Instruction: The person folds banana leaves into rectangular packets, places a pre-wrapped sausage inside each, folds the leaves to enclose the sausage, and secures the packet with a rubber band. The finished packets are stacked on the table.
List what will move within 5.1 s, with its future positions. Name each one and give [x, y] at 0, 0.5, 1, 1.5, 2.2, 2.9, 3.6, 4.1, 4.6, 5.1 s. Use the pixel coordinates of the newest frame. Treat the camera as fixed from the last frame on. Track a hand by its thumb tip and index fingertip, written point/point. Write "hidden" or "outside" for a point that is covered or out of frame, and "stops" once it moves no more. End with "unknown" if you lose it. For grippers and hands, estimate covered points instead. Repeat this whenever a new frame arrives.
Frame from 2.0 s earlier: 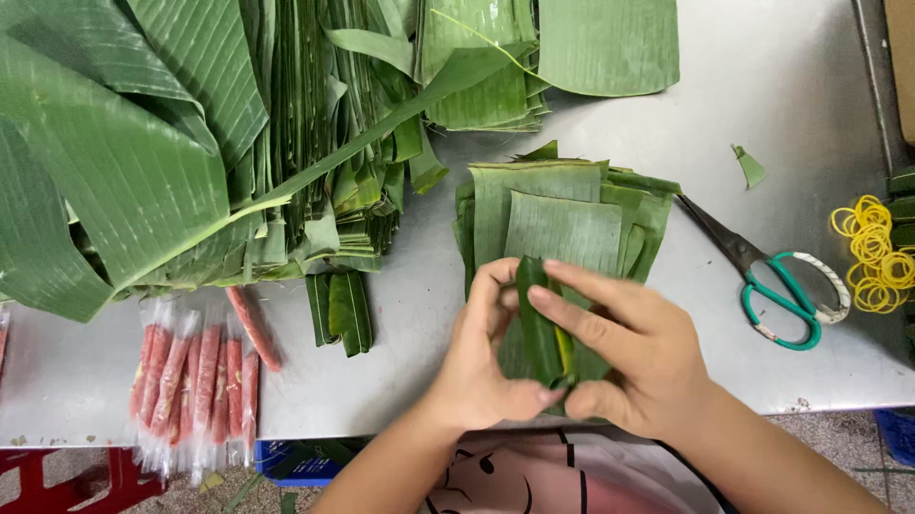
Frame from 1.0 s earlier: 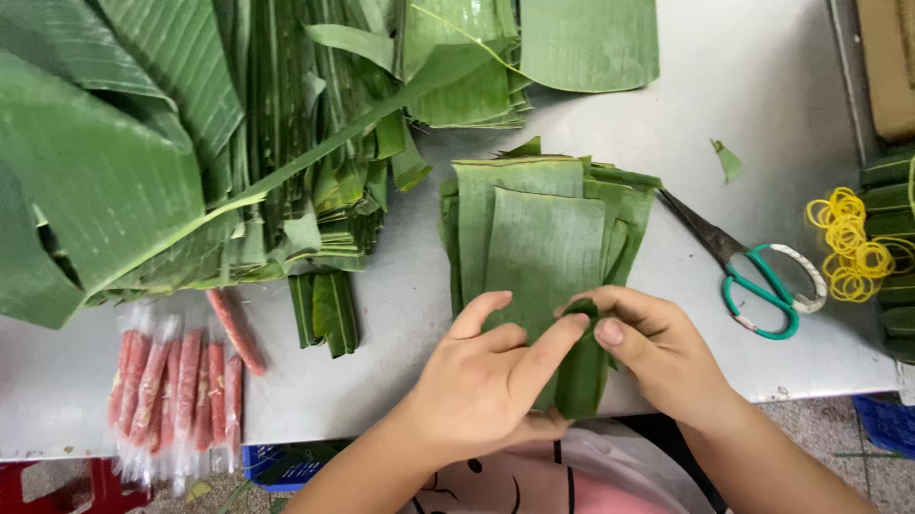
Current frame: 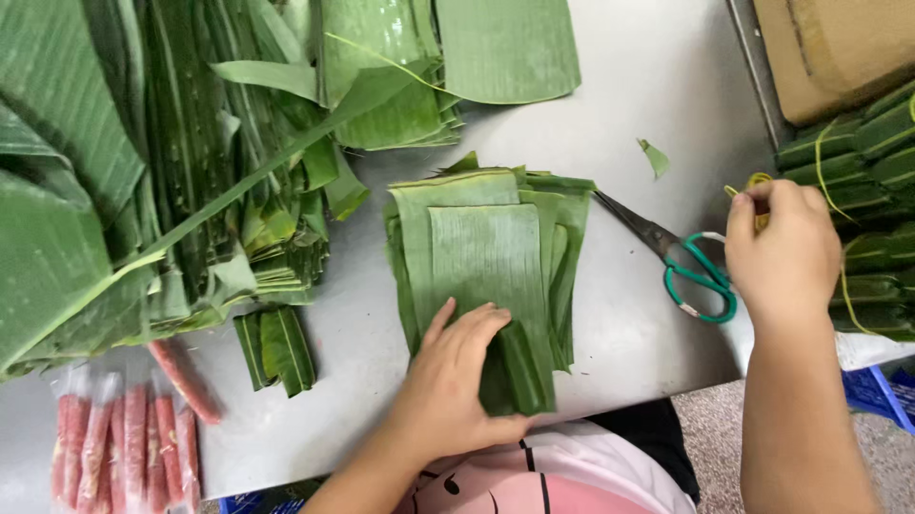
folded banana leaf packet: [520, 368] [483, 383] [476, 338] [483, 412] [426, 452] [313, 400] [231, 362] stops
yellow rubber band: [746, 190] [533, 340] [459, 336] [505, 334] [443, 431] hidden hidden hidden hidden hidden
large dark banana leaf: [43, 257] [43, 257] [43, 257] [43, 257] [43, 257] outside outside [79, 401] [206, 179] [383, 199]
long narrow banana leaf strip: [350, 100] [350, 100] [350, 100] [350, 100] [350, 100] [357, 108] [389, 138] [408, 157] [729, 65] hidden
left hand: [528, 418]/[509, 312] [489, 465]/[496, 306] [468, 404]/[467, 288] [483, 437]/[405, 410] outside/[396, 379] [276, 406]/[226, 338] [141, 471]/[132, 417] [161, 443]/[159, 393] [348, 251]/[372, 224] [373, 266]/[367, 216]
right hand: [741, 203]/[748, 206] [544, 326]/[529, 334] [499, 415]/[509, 399] [516, 341]/[488, 288] [431, 381]/[427, 398] [129, 293]/[91, 259] [192, 276]/[102, 229] [433, 304]/[398, 285] [620, 233]/[602, 213] [556, 324]/[518, 299]

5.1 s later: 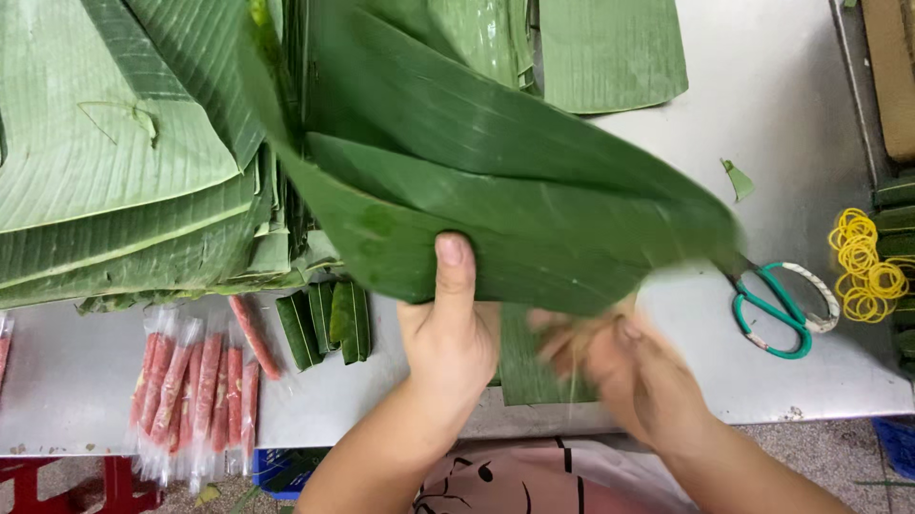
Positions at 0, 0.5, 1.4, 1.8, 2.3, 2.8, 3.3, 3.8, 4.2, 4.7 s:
large dark banana leaf: [472, 193] [362, 328] [267, 416] [303, 349] [483, 272] [470, 269] [461, 263] [265, 313] [618, 283] [528, 327]
torn pale banana leaf piece: hidden hidden [675, 122] [757, 115] stops
torn dark banana leaf piece: hidden hidden hidden hidden [577, 163] [567, 215] [533, 165] [640, 153] [713, 144] [791, 135]
left hand: [456, 253]/[451, 208] [290, 355]/[336, 281] [197, 459]/[162, 387] [380, 413]/[343, 338] [512, 350]/[515, 306] [515, 337]/[509, 296] [499, 318]/[516, 310] [317, 330]/[343, 308] [585, 349]/[596, 324] [526, 293]/[536, 292]
right hand: [620, 332]/[582, 304] [771, 328]/[745, 359] [677, 183]/[692, 151] [796, 93]/[837, 58] [560, 300]/[549, 277] [566, 325]/[562, 297] [601, 251]/[594, 224] unknown

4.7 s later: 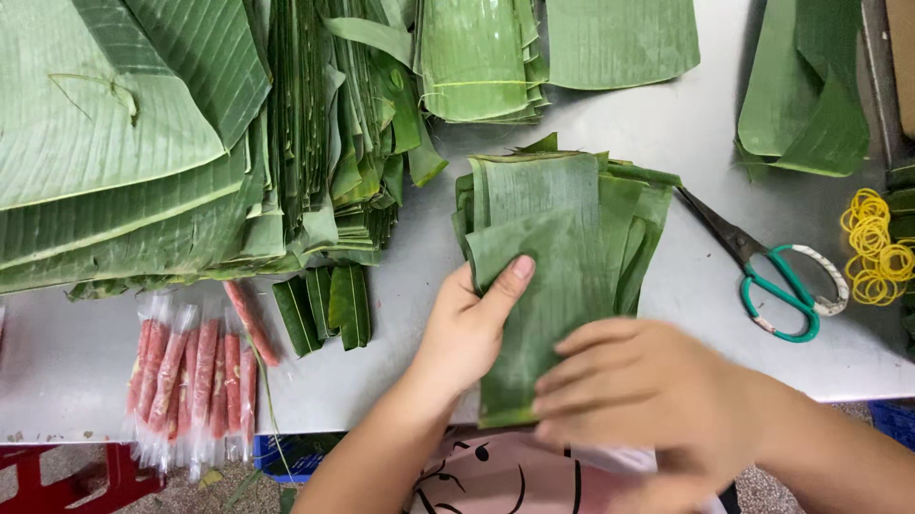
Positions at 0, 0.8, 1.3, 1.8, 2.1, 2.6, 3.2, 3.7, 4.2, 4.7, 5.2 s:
large dark banana leaf: [536, 314] [554, 330] [552, 248] [552, 250] [552, 250] [552, 250] [544, 265] [547, 258] [539, 239] [529, 240] [543, 286]
plastic-wrapped pink sausage: [252, 323] [252, 323] [252, 323] [271, 381] [219, 417] [523, 295] [543, 307] [531, 285] [520, 266] [510, 248] hidden
banana leaf wrapper: [540, 193] [540, 193] [540, 193] [540, 193] [540, 193] [540, 193] [540, 193] [540, 193] [540, 193] [540, 193] [551, 255]
left hand: [535, 278]/[545, 278] [412, 401]/[398, 430] [258, 349]/[247, 345] [290, 380]/[282, 365] [254, 446]/[255, 425] [484, 287]/[488, 282] [532, 339]/[521, 313] [537, 315]/[533, 285] [529, 273]/[525, 251] [544, 376]/[540, 352] [542, 299]/[540, 280]
right hand: [602, 468]/[555, 410] [624, 251]/[613, 242] [547, 330]/[515, 295] [546, 338]/[513, 295] [524, 358]/[514, 300] [578, 324]/[569, 313] [567, 340]/[571, 309] [569, 314]/[564, 284] [566, 273]/[554, 239] [559, 274]/[545, 235] [575, 312]/[568, 287]

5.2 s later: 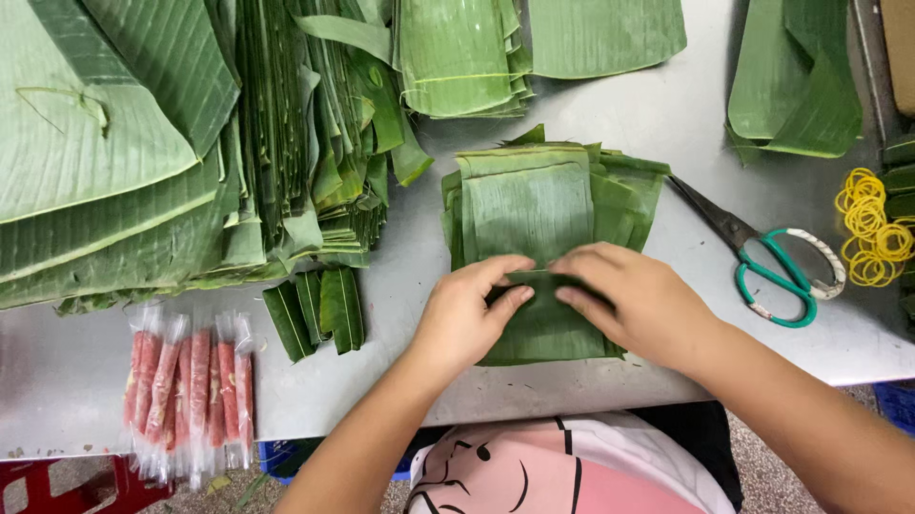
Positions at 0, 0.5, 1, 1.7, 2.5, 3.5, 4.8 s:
banana leaf wrapper: [533, 250] [539, 272] [532, 253] [524, 225] [555, 337] [546, 333] [565, 375]
left hand: [530, 294]/[528, 275] [532, 313]/[522, 290] [525, 273]/[520, 252] [516, 255]/[507, 199] [560, 388]/[544, 270] [548, 402]/[548, 306] [560, 421]/[557, 322]
right hand: [564, 305]/[557, 280] [557, 317]/[554, 284] [547, 276]/[543, 244] [544, 252]/[534, 209] [567, 404]/[546, 317] [556, 413]/[546, 340] [888, 227]/[899, 234]

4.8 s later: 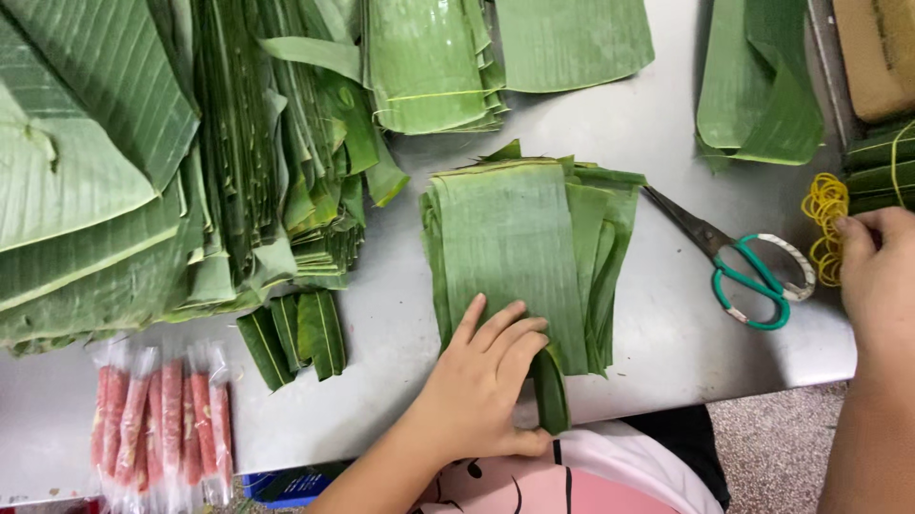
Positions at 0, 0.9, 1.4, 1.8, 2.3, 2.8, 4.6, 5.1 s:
torn pale banana leaf piece: [729, 86] [729, 86] [729, 86] [729, 86] [729, 86] [719, 81] outside [487, 389]
torn dark banana leaf piece: [785, 100] [785, 100] [785, 100] [785, 100] [785, 100] [759, 59] outside [492, 374]
banana leaf wrapper: [549, 388] [485, 337] [406, 313] [513, 373] [518, 450] [260, 350] [234, 356] [234, 356]
yellow rubber band: [835, 228] [504, 352] [495, 379] [554, 359] [561, 420] hidden hidden hidden
left hand: [546, 434]/[538, 336] [504, 405]/[456, 292] [460, 375]/[417, 264] [544, 423]/[474, 318] outside/[526, 367] [303, 388]/[218, 321] outside [473, 308]/[491, 327]
right hand: [843, 228]/[853, 234] [547, 392]/[548, 392] [593, 444]/[576, 433] [545, 372]/[506, 333] [560, 367]/[536, 377] [708, 149]/[736, 90] [482, 480]/[453, 391] [540, 440]/[478, 413]

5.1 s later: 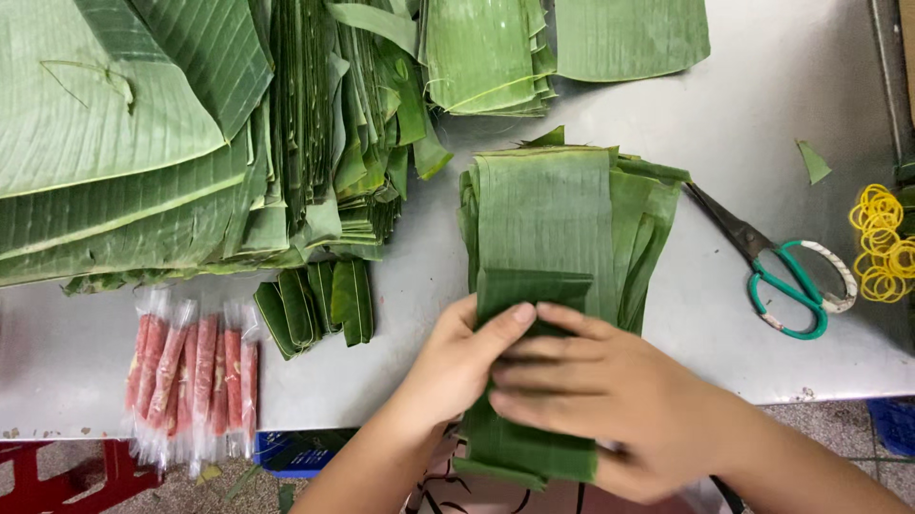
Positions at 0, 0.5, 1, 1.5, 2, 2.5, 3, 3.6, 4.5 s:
torn pale banana leaf piece: [526, 378] [553, 413] [540, 270] [543, 272] [543, 272] [545, 263] [547, 238] [545, 246] hidden
torn dark banana leaf piece: [532, 364] [560, 403] [551, 256] [554, 258] [554, 258] [553, 252] [563, 232] [552, 237] hidden
plastic-wrapped pink sausage: [166, 376] [166, 376] [178, 349] [181, 376] [523, 295] [552, 290] hidden hidden hidden
banana leaf wrapper: [545, 228] [545, 228] [545, 228] [545, 228] [545, 228] [545, 228] [545, 228] [545, 228] [566, 269]
left hand: [512, 298]/[526, 319] [547, 413]/[549, 382] [157, 352]/[155, 353] [197, 369]/[179, 353] [455, 280]/[492, 276] [522, 297]/[508, 294] [539, 288]/[535, 266] [532, 295]/[526, 267] [540, 324]/[540, 305]
right hand: [576, 435]/[517, 400] [600, 381]/[592, 354] [544, 334]/[514, 302] [530, 354]/[522, 302] [593, 307]/[583, 321] [575, 304]/[589, 293] [570, 302]/[565, 276] [562, 291]/[552, 261] [571, 330]/[557, 292]

